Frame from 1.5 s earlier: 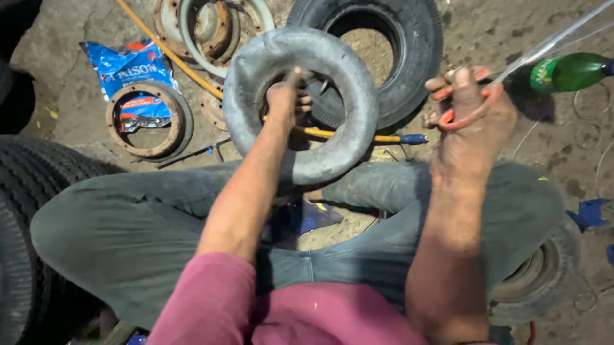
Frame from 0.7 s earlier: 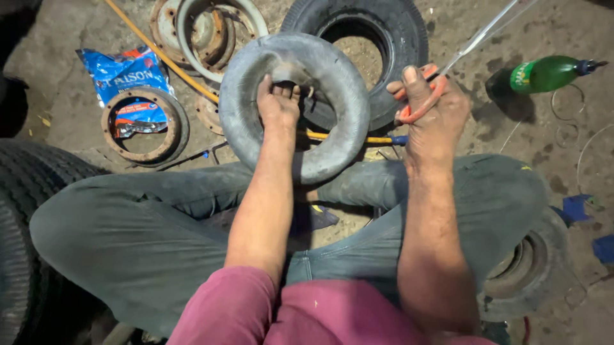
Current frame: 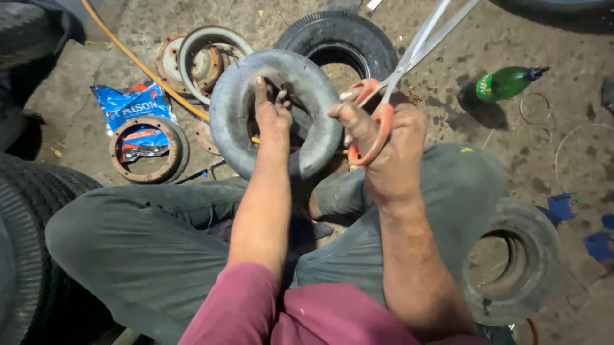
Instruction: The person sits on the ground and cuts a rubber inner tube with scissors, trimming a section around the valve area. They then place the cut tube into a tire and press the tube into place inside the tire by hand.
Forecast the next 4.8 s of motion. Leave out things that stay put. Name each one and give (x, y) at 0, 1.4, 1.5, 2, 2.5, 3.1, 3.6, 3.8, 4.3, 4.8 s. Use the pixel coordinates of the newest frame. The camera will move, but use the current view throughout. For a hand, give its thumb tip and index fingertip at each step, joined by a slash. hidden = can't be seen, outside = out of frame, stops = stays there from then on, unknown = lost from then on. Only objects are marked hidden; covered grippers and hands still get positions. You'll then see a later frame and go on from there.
grey rubber inner tube: (275, 115) (197, 21) (211, 41) (220, 75) (258, 62) (255, 69) (235, 72) (251, 72) (238, 75) (247, 85)
orange-handled scissors: (391, 84) (263, 141) (263, 136) (257, 137) (279, 119) (278, 120) (277, 120) (279, 122) (285, 120) (283, 133)
left hand: (254, 70)/(262, 72) (223, 23)/(225, 28) (227, 31)/(233, 39) (232, 77)/(227, 83) (254, 87)/(250, 94) (257, 93)/(257, 98) (256, 96)/(255, 89) (259, 105)/(258, 98) (264, 111)/(264, 106) (259, 106)/(255, 100)
right hand: (355, 105)/(349, 114) (257, 158)/(248, 166) (263, 148)/(252, 161) (258, 146)/(251, 167) (284, 129)/(263, 134) (289, 122)/(262, 131) (290, 127)/(264, 152) (285, 130)/(264, 146) (285, 126)/(274, 143) (259, 158)/(279, 167)

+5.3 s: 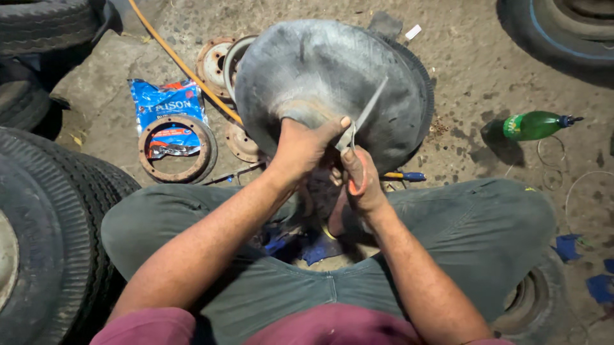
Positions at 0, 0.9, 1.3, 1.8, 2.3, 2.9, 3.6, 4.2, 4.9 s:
grey rubber inner tube: (328, 91) (331, 86) (331, 89) (331, 83) (324, 83) (327, 80) (331, 82) (330, 65) (338, 66)
left hand: (344, 120)/(336, 124) (333, 111)/(330, 93) (336, 113)/(331, 100) (344, 118)/(338, 101) (342, 116)/(329, 105) (338, 106)/(334, 89) (342, 109)/(335, 89) (343, 104)/(334, 73) (343, 105)/(336, 72)
right hand: (348, 151)/(333, 166) (331, 159)/(328, 168) (339, 156)/(333, 172) (356, 157)/(344, 176) (352, 145)/(348, 165) (341, 151)/(346, 168) (342, 153)/(347, 162) (344, 156)/(344, 159) (341, 166)/(353, 142)

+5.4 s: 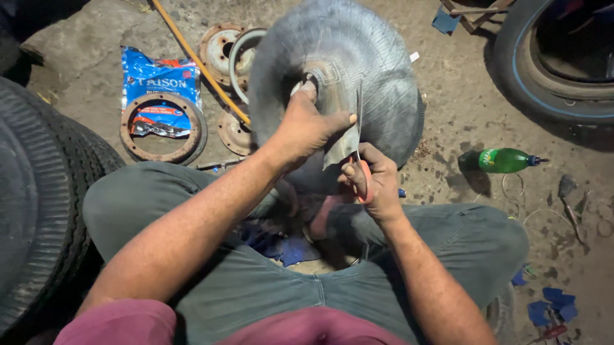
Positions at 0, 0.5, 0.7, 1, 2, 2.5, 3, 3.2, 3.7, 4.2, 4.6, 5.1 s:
grey rubber inner tube: (336, 86) (344, 84) (342, 83) (347, 77) (345, 82) (339, 72) (340, 85) (337, 79) (339, 68) (343, 83) (347, 79) (346, 70)
orange-handled scissors: (359, 151) (366, 151) (363, 149) (365, 150) (369, 153) (370, 159) (361, 149) (366, 141) (364, 144) (364, 147) (359, 145) (366, 154)
left hand: (350, 116)/(342, 91) (360, 123)/(352, 97) (357, 123)/(351, 99) (360, 120)/(354, 101) (361, 124)/(358, 98) (362, 118)/(353, 87) (357, 128)/(340, 102) (362, 126)/(343, 104) (354, 116)/(346, 82) (355, 125)/(348, 85) (351, 104)/(353, 76) (357, 116)/(358, 81)
right hand: (346, 163)/(347, 159) (345, 166)/(350, 153) (347, 163)/(352, 152) (347, 164)/(350, 155) (348, 165)/(347, 154) (351, 164)/(348, 151) (346, 162)/(348, 156) (352, 156)/(356, 150) (348, 158)/(351, 145) (345, 163)/(348, 151) stops

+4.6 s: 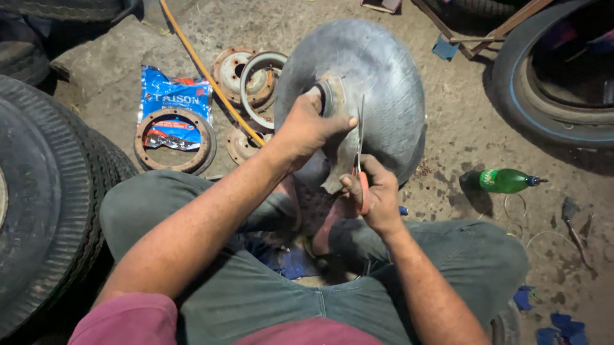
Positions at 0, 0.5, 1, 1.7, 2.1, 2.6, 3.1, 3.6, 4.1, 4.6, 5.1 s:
grey rubber inner tube: (349, 101) (348, 93) (347, 98) (346, 93) (343, 104) (348, 106) (342, 84) (337, 93) (343, 86) (347, 104) (348, 89)
orange-handled scissors: (360, 161) (367, 170) (364, 164) (368, 166) (369, 166) (365, 163) (361, 164) (358, 167) (361, 168) (360, 167) (357, 174)
left hand: (353, 122)/(355, 97) (358, 133)/(360, 102) (358, 138)/(361, 106) (358, 130)/(357, 106) (360, 140)/(358, 121) (360, 141)/(360, 122) (353, 124)/(354, 102) (352, 132)/(352, 115) (357, 138)/(359, 118) (355, 132)/(353, 112) (352, 130)/(350, 99)

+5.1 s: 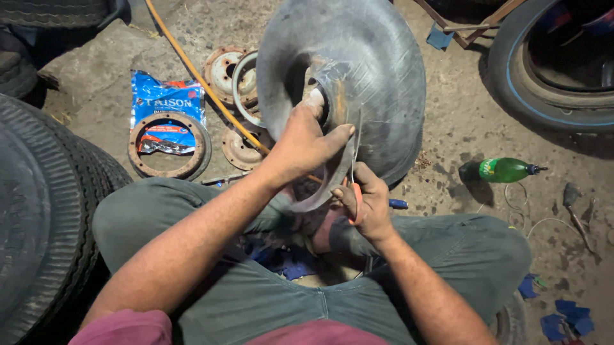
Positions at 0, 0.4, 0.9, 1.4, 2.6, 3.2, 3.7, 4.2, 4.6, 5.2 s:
grey rubber inner tube: (341, 86) (338, 96) (345, 95) (345, 109) (344, 105) (344, 110) (338, 101) (339, 115) (339, 120) (331, 112)
orange-handled scissors: (354, 172) (357, 174) (365, 168) (359, 169) (357, 167) (355, 171) (352, 174) (354, 173) (343, 177) (341, 175)
left hand: (347, 128)/(344, 96) (351, 131)/(349, 97) (356, 138)/(353, 106) (350, 146)/(344, 126) (354, 142)/(357, 118) (355, 143)/(354, 129) (348, 141)/(348, 124) (350, 149)/(338, 139) (339, 122)/(330, 112) (335, 143)/(330, 136)
right hand: (333, 186)/(342, 178) (337, 187)/(344, 172) (342, 182)/(348, 174) (338, 184)/(347, 172) (338, 182)/(348, 168) (333, 181)/(341, 172) (333, 186)/(343, 176) (332, 185)/(346, 170) (325, 185)/(331, 175) (324, 185)/(330, 183)

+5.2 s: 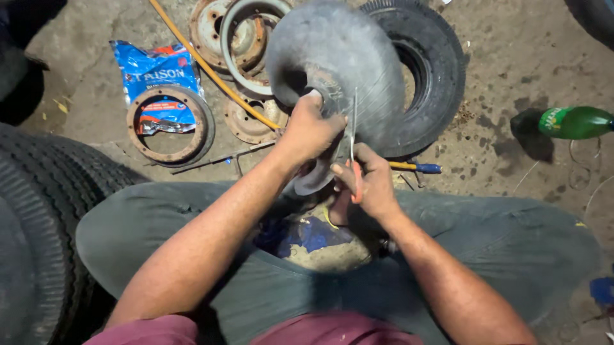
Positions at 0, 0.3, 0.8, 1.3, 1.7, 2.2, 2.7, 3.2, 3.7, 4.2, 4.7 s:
grey rubber inner tube: (336, 77) (343, 78) (343, 85) (344, 93) (340, 92) (345, 88) (348, 91) (350, 89) (352, 77) (344, 82) (345, 83)
orange-handled scissors: (353, 153) (362, 156) (367, 157) (371, 161) (368, 153) (372, 157) (377, 163) (376, 158) (375, 160) (372, 163) (366, 158)
left hand: (343, 117)/(338, 107) (354, 128)/(354, 109) (355, 132)/(351, 116) (362, 135)/(355, 115) (358, 113)/(357, 105) (361, 120)/(355, 100) (366, 128)/(361, 109) (364, 137)/(354, 121) (372, 132)/(370, 115) (368, 135)/(367, 121) (365, 135)/(362, 117)
right hand: (332, 168)/(340, 163) (340, 171)/(344, 157) (345, 170)/(353, 162) (347, 169)/(350, 149) (344, 167)/(359, 166) (348, 169)/(354, 159) (350, 168)/(357, 155) (353, 167)/(360, 160) (351, 169)/(356, 153) (351, 164)/(353, 158) (345, 167)/(357, 168)

